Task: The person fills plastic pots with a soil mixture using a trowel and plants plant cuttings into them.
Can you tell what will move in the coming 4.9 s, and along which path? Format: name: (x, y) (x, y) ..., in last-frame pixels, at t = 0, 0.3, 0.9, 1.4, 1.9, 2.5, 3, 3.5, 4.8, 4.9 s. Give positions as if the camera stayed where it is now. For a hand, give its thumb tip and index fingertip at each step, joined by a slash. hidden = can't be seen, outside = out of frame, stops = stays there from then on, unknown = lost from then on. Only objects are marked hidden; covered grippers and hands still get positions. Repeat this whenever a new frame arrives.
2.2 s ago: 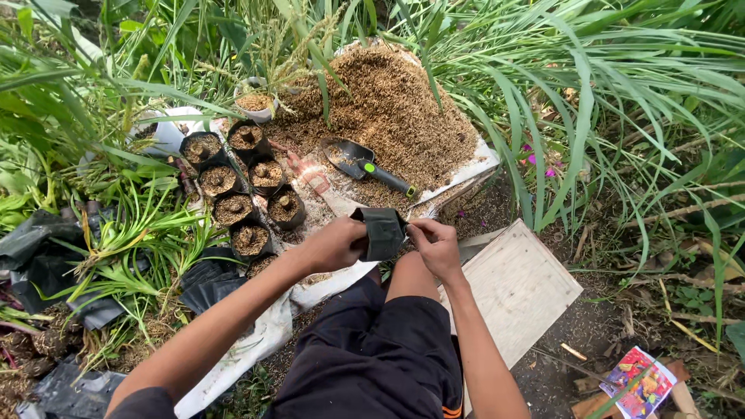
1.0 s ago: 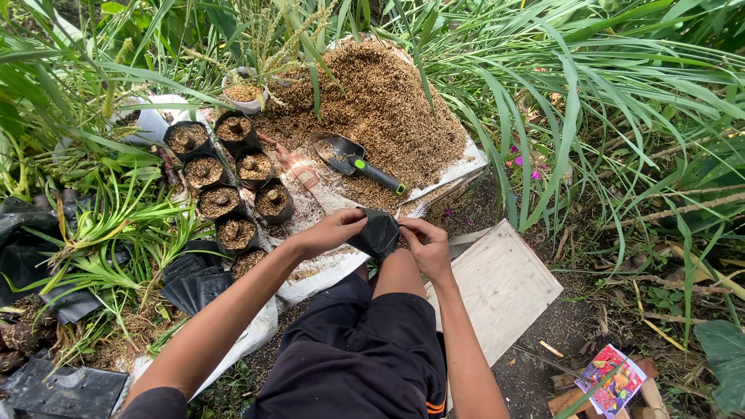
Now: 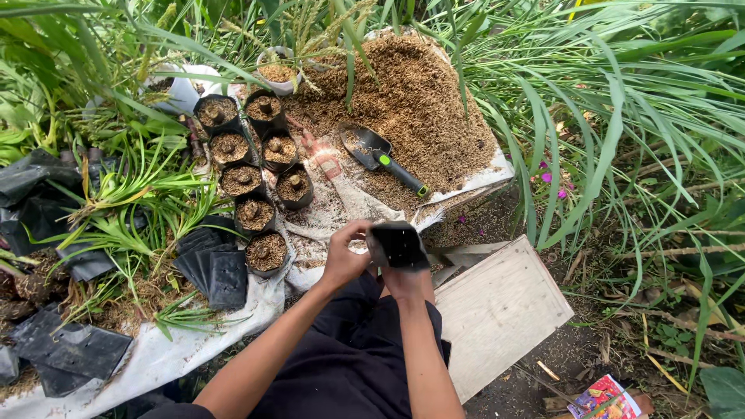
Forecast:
black plastic polybag pot: (397, 247) (396, 234) (388, 217) (391, 218) (391, 217) (386, 232) (388, 226) (392, 225) (380, 195) (382, 188)
short brown stem cutting: hidden hidden hidden hidden hidden (192, 135) (167, 145) (89, 163) (387, 149) (389, 147)
left hand: (385, 247)/(379, 235) (372, 245)/(369, 242) (190, 184)/(186, 172) (133, 218)/(139, 209) (174, 191)/(171, 171) (208, 156)/(191, 168) (149, 147)/(145, 150) (101, 159)/(46, 133) (387, 159)/(394, 141) (385, 158)/(396, 140)
right hand: (399, 242)/(397, 229) (390, 244)/(390, 233) (383, 234)/(383, 223) (387, 232)/(385, 223) (383, 236)/(384, 225) (378, 248)/(378, 231) (380, 245)/(379, 230) (383, 246)/(380, 232) (379, 207)/(380, 197) (382, 205)/(382, 195)

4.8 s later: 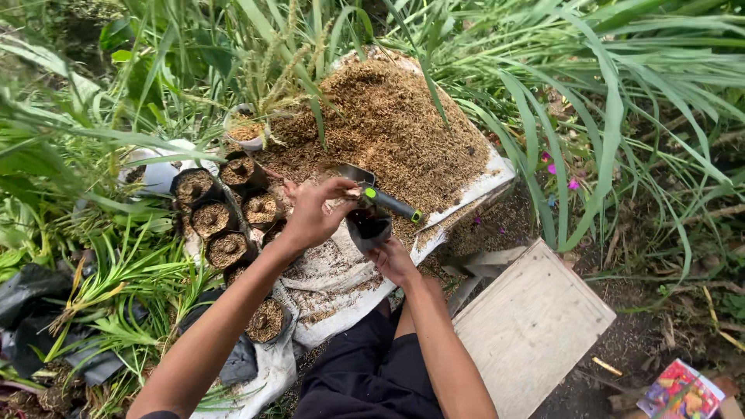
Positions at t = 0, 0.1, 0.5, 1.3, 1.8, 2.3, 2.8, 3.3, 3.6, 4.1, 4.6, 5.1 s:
black plastic polybag pot: (369, 227) (368, 220) (366, 232) (352, 229) (351, 227) (357, 225) (359, 225) (363, 217) (357, 222) (352, 225) stops
black and green trowel: (369, 192) (369, 192) (369, 192) (369, 192) (369, 192) (365, 188) (394, 223) (380, 188) (383, 183) (391, 183) (414, 198) (407, 204)
short brown stem cutting: (350, 193) (351, 193) (358, 216) (346, 218) (343, 217) (349, 222) (348, 217) (355, 215) (350, 214) (343, 212) stops
left hand: (353, 204)/(355, 184) (348, 204)/(355, 184) (358, 227)/(362, 211) (347, 224)/(351, 213) (347, 223)/(348, 212) (350, 228)/(347, 219) (348, 227)/(338, 223) (356, 224)/(352, 215) (355, 226)/(353, 218) (349, 219)/(349, 211) (351, 216)/(351, 207) (349, 213)/(347, 204)
right hand: (370, 240)/(369, 229) (371, 238)/(370, 227) (363, 235)/(363, 226) (361, 227)/(360, 223) (355, 224)/(353, 212) (391, 207)/(397, 198) (422, 231)/(436, 245) (392, 204)/(405, 211) (394, 200)/(407, 202) (410, 199)/(421, 202) (444, 211)/(450, 209) (441, 212)/(449, 209)

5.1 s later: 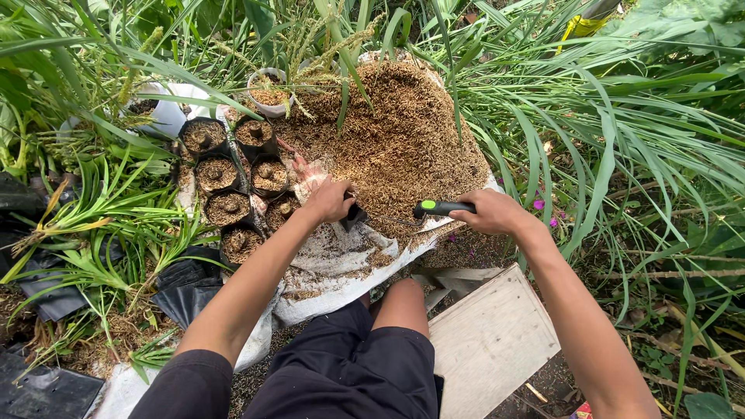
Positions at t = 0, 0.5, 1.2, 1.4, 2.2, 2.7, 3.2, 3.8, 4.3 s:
black and green trowel: (421, 206) (419, 203) (393, 193) (389, 195) (446, 158) (388, 211) (386, 175) (389, 174) (430, 201)
left hand: (357, 202)/(355, 194) (355, 203)/(358, 194) (355, 210)/(354, 203) (353, 209)/(354, 201) (353, 213)/(353, 205) (353, 216)/(350, 209) (356, 216)/(357, 204) (358, 209)/(356, 200) (358, 210)/(360, 199)
right hand: (454, 220)/(459, 219) (448, 209)/(460, 213) (415, 196)/(427, 183) (410, 199)/(418, 186) (465, 186)/(478, 192) (414, 215)/(420, 231) (398, 189)/(407, 201) (402, 191)/(413, 195) (458, 214)/(462, 209)

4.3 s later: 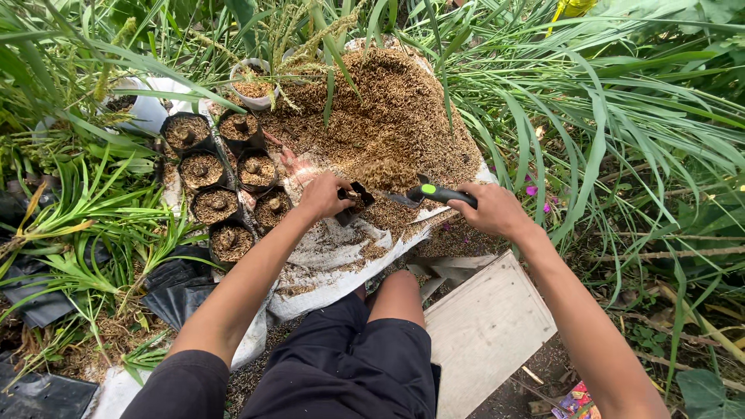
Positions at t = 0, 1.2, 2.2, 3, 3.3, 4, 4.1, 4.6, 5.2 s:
black and green trowel: (421, 191) (399, 180) (444, 169) (417, 136) (406, 162) (381, 172) (381, 164) (370, 159) (380, 196)
right hand: (450, 204)/(454, 198) (422, 185)/(438, 173) (459, 192)/(476, 203) (390, 174)/(400, 156) (380, 187)/(393, 169) (358, 179)/(366, 177) (355, 176)/(363, 178) (347, 176)/(353, 178) (362, 209)/(364, 201)

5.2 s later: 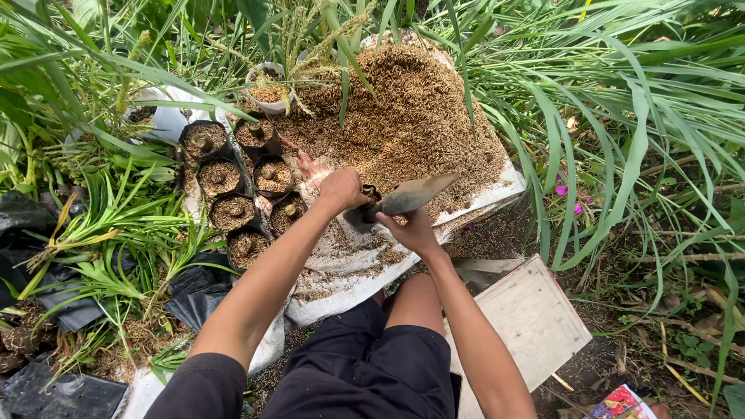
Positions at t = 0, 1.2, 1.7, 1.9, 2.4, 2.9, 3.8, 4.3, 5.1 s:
black and green trowel: (395, 203) (404, 197) (378, 160) (368, 162) (399, 202) (390, 190) (423, 199) (383, 214) (388, 218)
right hand: (377, 216)/(378, 207) (378, 203)/(388, 211) (359, 177)/(368, 178) (354, 179)/(361, 179) (381, 209)/(386, 208) (377, 199)/(382, 201) (397, 203)/(404, 196) (370, 223)/(368, 210) (365, 224)/(372, 224)

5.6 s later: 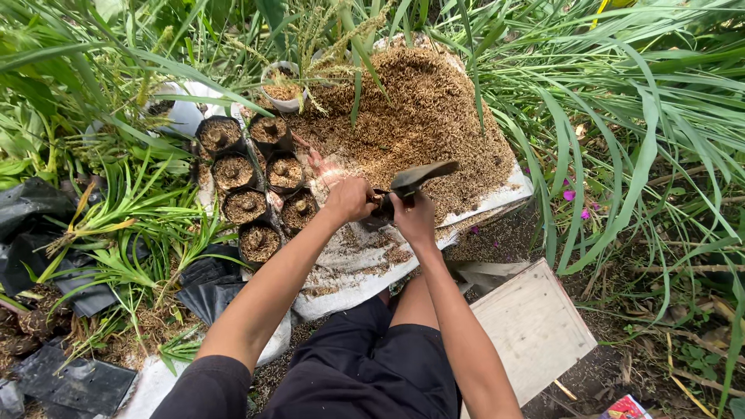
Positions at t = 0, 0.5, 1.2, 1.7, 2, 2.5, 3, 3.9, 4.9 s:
black and green trowel: (409, 183) (390, 155) (437, 214) (416, 180) (407, 170) (394, 163) (430, 178) (441, 193) (434, 192)
right hand: (386, 190)/(393, 196) (374, 175)/(379, 176) (451, 219)/(447, 219) (423, 192)/(424, 200) (412, 181)/(417, 178) (404, 173)/(408, 176) (437, 194)/(439, 189) (457, 201)/(456, 196) (448, 187)/(468, 198)

